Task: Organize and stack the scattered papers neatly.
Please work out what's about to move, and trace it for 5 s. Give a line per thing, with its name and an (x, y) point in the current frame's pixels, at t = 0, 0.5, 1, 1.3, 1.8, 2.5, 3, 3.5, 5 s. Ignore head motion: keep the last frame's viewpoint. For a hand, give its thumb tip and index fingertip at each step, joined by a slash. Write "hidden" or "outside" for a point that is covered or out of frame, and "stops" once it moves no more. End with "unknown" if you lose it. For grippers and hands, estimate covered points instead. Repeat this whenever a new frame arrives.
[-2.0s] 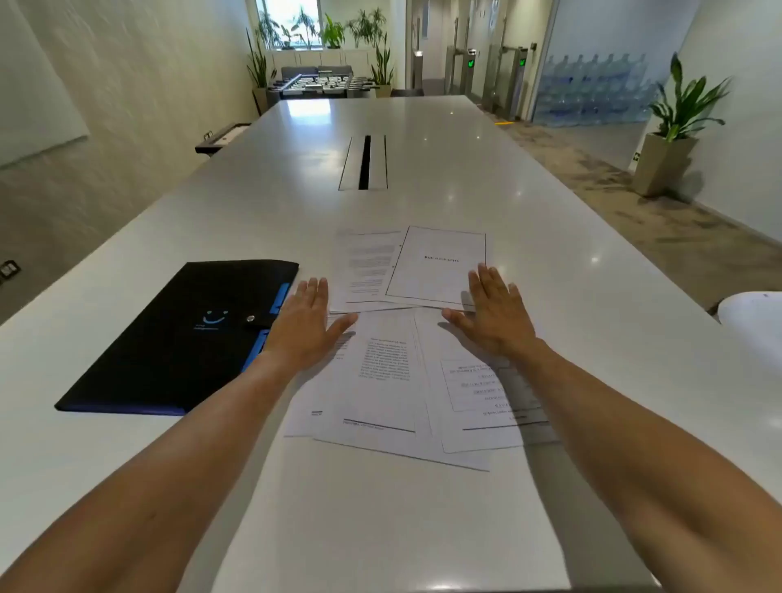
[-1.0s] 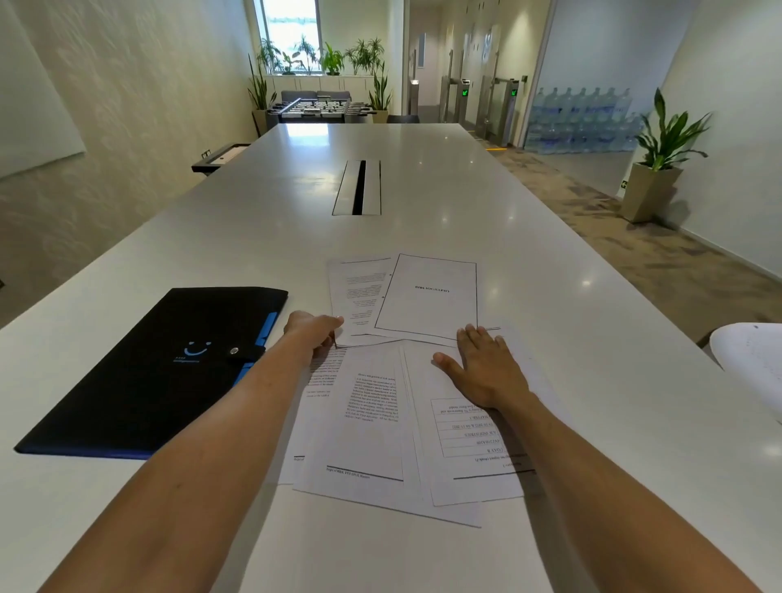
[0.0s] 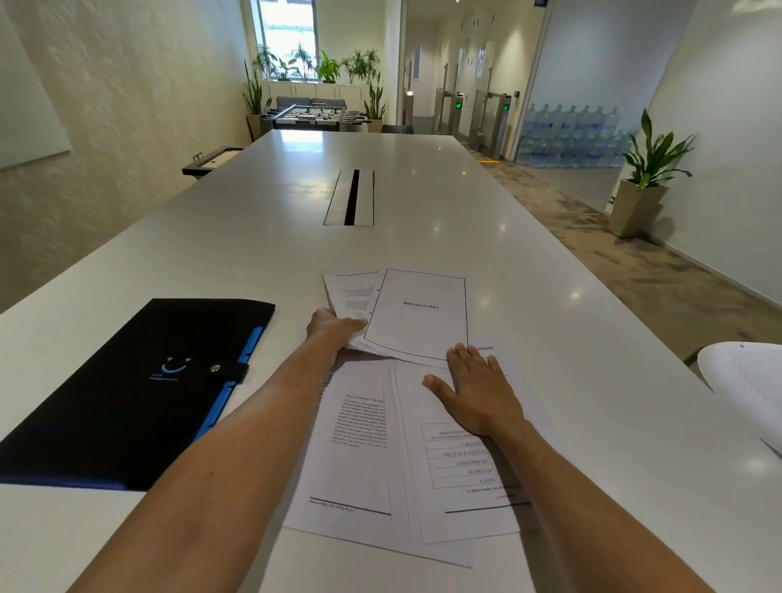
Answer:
stack of white printed papers: (409, 330) (406, 312) (406, 360) (401, 369) (397, 316) (447, 355) (432, 419) (393, 422) (382, 313)
left hand: (373, 323)/(353, 321) (367, 343)/(355, 317) (346, 391)/(349, 351) (340, 397)/(341, 363) (333, 315)/(317, 280) (306, 335)/(275, 326) (331, 374)/(290, 358) (346, 375)/(310, 361) (329, 289)/(304, 258)
right hand: (431, 376)/(452, 345) (448, 355)/(470, 334) (447, 354)/(443, 364) (437, 364)/(443, 346) (444, 297)/(466, 264) (490, 345)/(491, 325) (515, 395)/(531, 379) (447, 390)/(461, 378) (439, 319)/(459, 277)

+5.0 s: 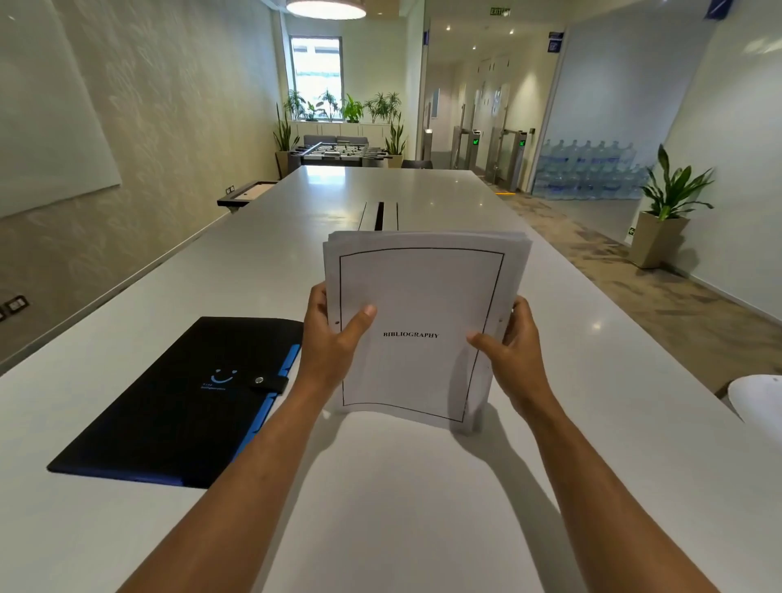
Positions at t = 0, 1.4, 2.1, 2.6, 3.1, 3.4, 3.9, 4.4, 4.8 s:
stack of white printed papers: (418, 330) (410, 305) (416, 324) (423, 354) (414, 350) (415, 349) (414, 349) (412, 322) (392, 312)
left hand: (373, 307)/(350, 280) (377, 312)/(366, 318) (384, 340)/(366, 334) (356, 326)/(353, 324) (349, 357)/(331, 333) (350, 347)/(333, 330) (351, 359)/(335, 337) (355, 332)/(363, 333) (355, 316)/(338, 322)
right hand: (469, 336)/(486, 300) (484, 339)/(539, 322) (476, 348)/(487, 335) (485, 338)/(487, 324) (478, 363)/(480, 343) (475, 356)/(481, 338) (476, 361)/(480, 350) (462, 365)/(467, 350) (441, 369)/(461, 351)

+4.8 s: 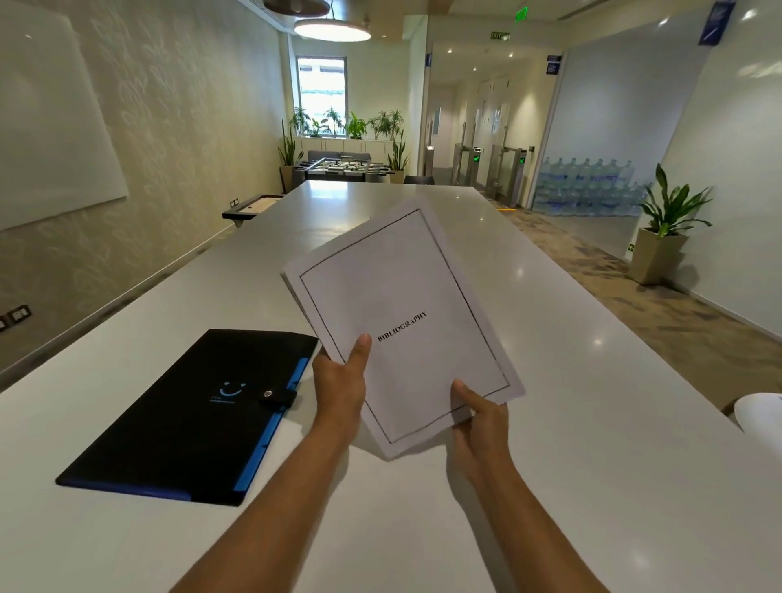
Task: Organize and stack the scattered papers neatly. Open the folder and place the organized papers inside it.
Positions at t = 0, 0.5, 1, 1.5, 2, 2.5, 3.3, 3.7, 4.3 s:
stack of white printed papers: (403, 326) (414, 318) (408, 342) (396, 416) (396, 425) stops
left hand: (367, 331)/(350, 336) (369, 314)/(367, 303) (370, 342)/(356, 329) (352, 395)/(336, 366) (354, 401)/(347, 380) (338, 384)/(334, 370) (257, 411)/(250, 380) (254, 405)/(248, 377) (276, 406)/(271, 375)
right hand: (451, 384)/(470, 366) (459, 324)/(470, 299) (450, 360)/(454, 342) (442, 415)/(449, 393) (436, 420)/(455, 395) (439, 393)/(455, 390) (262, 399)/(274, 399) (265, 385)/(273, 372) (299, 394)/(307, 370)

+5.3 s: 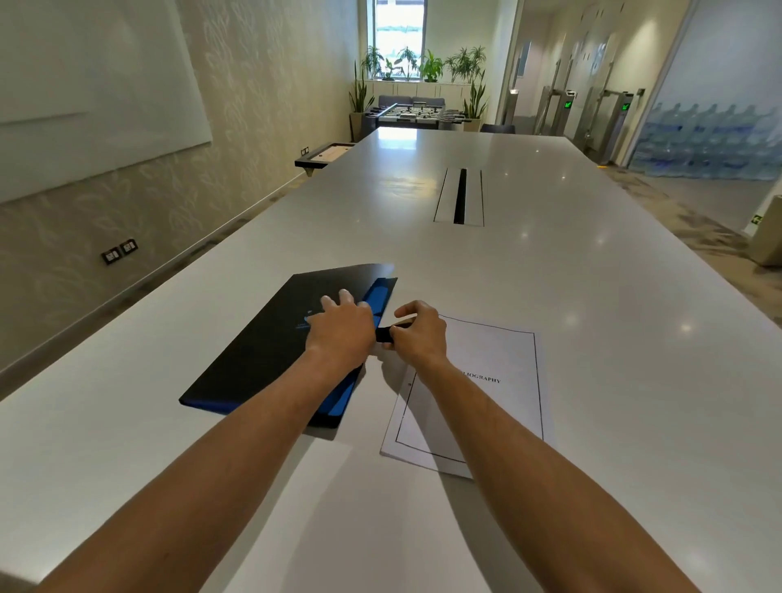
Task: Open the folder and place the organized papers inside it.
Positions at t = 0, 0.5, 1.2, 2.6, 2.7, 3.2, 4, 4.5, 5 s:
stack of white printed papers: (474, 391) (474, 391) (474, 391) (475, 390) (474, 390) (471, 391) (474, 390) (489, 375) (476, 336)
black and blue smiley folder: (302, 345) (304, 332) (307, 333) (329, 350) (329, 351) (329, 352) (328, 352) (329, 353) (353, 361)
left hand: (364, 327)/(357, 303) (371, 337)/(334, 265) (333, 315)/(328, 264) (411, 379)/(379, 359) (411, 379)/(380, 359) (410, 379)/(380, 356) (411, 380)/(380, 354) (405, 375)/(378, 356) (399, 338)/(401, 330)
right hand: (390, 334)/(396, 314) (388, 321)/(396, 302) (392, 324)/(398, 305) (535, 366)/(552, 387) (543, 362)/(555, 384) (523, 379)/(545, 366) (527, 367)/(529, 373) (549, 390)/(546, 370) (534, 343)/(540, 312)

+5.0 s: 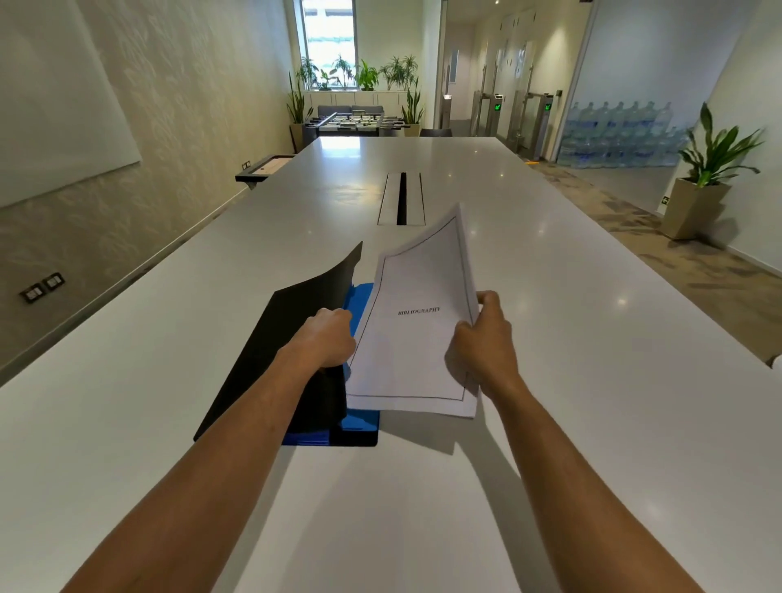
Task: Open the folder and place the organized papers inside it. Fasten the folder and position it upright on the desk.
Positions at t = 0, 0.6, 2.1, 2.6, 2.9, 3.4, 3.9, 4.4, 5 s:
stack of white printed papers: (415, 325) (407, 342) hidden hidden hidden hidden hidden hidden hidden
black and blue smiley folder: (299, 363) (360, 364) (374, 375) (373, 375) (374, 375) (376, 374) (382, 344) (347, 256) (332, 249)
left hand: (346, 337)/(347, 329) (407, 329)/(403, 313) (423, 365)/(423, 345) (432, 365)/(429, 362) (430, 372)/(429, 360) (354, 374)/(318, 354) (337, 343)/(318, 327) (310, 267)/(312, 258) (294, 257)/(301, 252)
right hand: (466, 325)/(470, 297) (391, 344)/(407, 326) (434, 368)/(430, 359) (432, 369)/(428, 359) (434, 370)/(431, 357) (427, 385)/(450, 389) (433, 364)/(448, 346) (387, 275)/(404, 262) (361, 259)/(366, 259)

